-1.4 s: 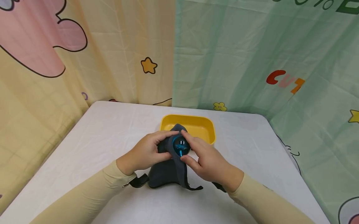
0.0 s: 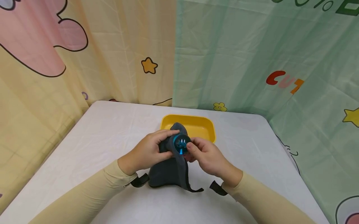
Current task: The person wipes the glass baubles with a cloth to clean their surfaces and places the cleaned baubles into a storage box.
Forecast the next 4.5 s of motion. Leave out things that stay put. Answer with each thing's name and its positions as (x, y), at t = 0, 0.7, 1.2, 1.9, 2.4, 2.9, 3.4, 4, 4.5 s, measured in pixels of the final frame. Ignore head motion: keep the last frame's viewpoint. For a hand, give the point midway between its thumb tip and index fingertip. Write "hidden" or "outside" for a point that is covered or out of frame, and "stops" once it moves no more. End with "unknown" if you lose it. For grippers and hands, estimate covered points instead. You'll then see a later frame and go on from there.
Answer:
teal glass bauble: (182, 144) (182, 143) (184, 141) (201, 127) (199, 129) (197, 131) (196, 132) (194, 135) (193, 136)
dark gray and pink cloth: (169, 162) (170, 163) (170, 160) (144, 151) (136, 152) (133, 153) (134, 157) stops
left hand: (176, 143) (176, 142) (176, 140) (140, 133) (123, 134) (115, 137) (111, 133) (131, 127) (163, 129)
right hand: (183, 144) (182, 145) (183, 143) (200, 128) (198, 130) (197, 132) (195, 133) (193, 134) (192, 136)

